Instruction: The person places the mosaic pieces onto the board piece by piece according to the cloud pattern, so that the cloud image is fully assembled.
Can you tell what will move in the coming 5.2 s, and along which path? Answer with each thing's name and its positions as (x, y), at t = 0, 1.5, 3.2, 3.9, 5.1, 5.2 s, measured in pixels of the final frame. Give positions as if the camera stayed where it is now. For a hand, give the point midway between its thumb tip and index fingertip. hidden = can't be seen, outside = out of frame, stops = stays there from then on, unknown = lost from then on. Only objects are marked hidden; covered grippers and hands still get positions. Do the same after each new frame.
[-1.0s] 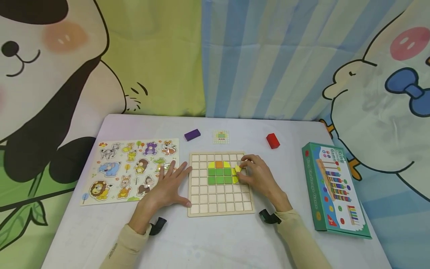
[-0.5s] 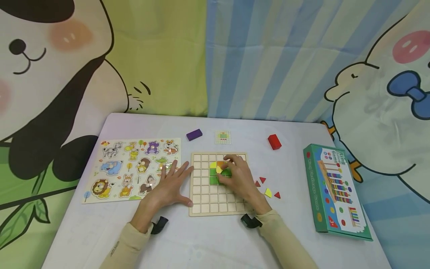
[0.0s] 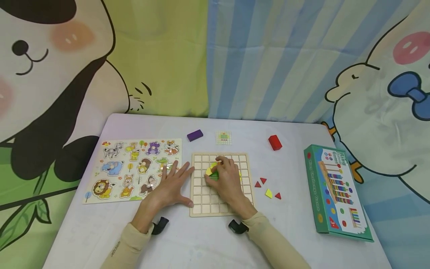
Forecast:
yellow mosaic piece: (269, 194) (269, 194) (269, 188) (266, 181) (237, 172) (235, 172)
right hand: (207, 175) (203, 175) (268, 191) (264, 183) (234, 174) (232, 174)

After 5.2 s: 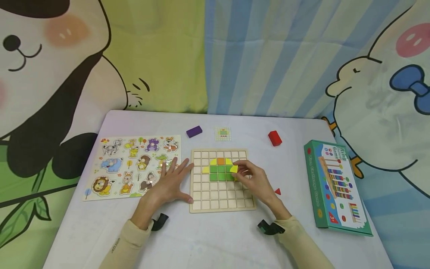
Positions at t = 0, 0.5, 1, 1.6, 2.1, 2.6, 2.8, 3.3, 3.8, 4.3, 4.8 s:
yellow mosaic piece: (234, 169) (226, 171) (213, 175) (206, 178) stops
right hand: (232, 171) (224, 174) (211, 177) (203, 180) stops

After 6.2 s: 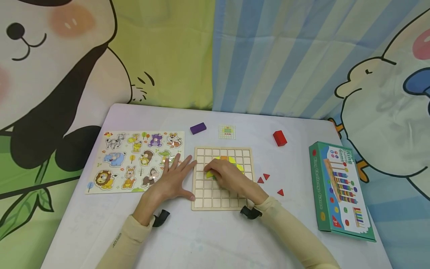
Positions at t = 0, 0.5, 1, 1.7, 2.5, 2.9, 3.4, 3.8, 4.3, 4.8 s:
right hand: (205, 173) (205, 173) (205, 173) (216, 174) (216, 162) (239, 159) (205, 178) (205, 178) (205, 178) (205, 174)

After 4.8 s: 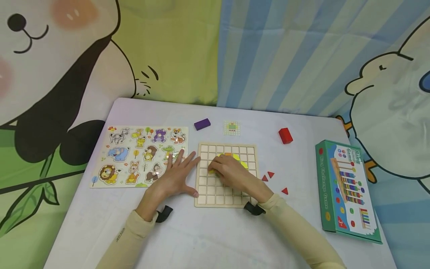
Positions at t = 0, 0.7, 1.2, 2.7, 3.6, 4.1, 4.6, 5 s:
red triangle piece: (271, 175) (271, 175) (271, 175) (269, 174) (268, 173) (225, 180) (221, 182) (221, 182)
right hand: (209, 172) (210, 173) (211, 172) (268, 175) (266, 175) (224, 182) (217, 184) (229, 179)

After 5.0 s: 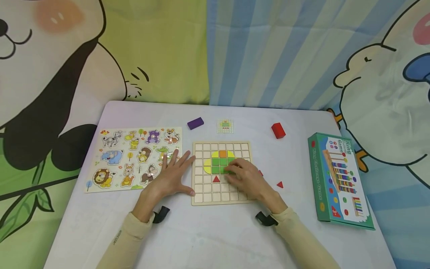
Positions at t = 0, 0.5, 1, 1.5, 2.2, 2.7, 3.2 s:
red triangle piece: (260, 173) (260, 173) (260, 173) (258, 172) (226, 177) stops
right hand: (224, 176) (259, 175) (258, 176) (257, 175) (225, 180) (222, 181) unknown

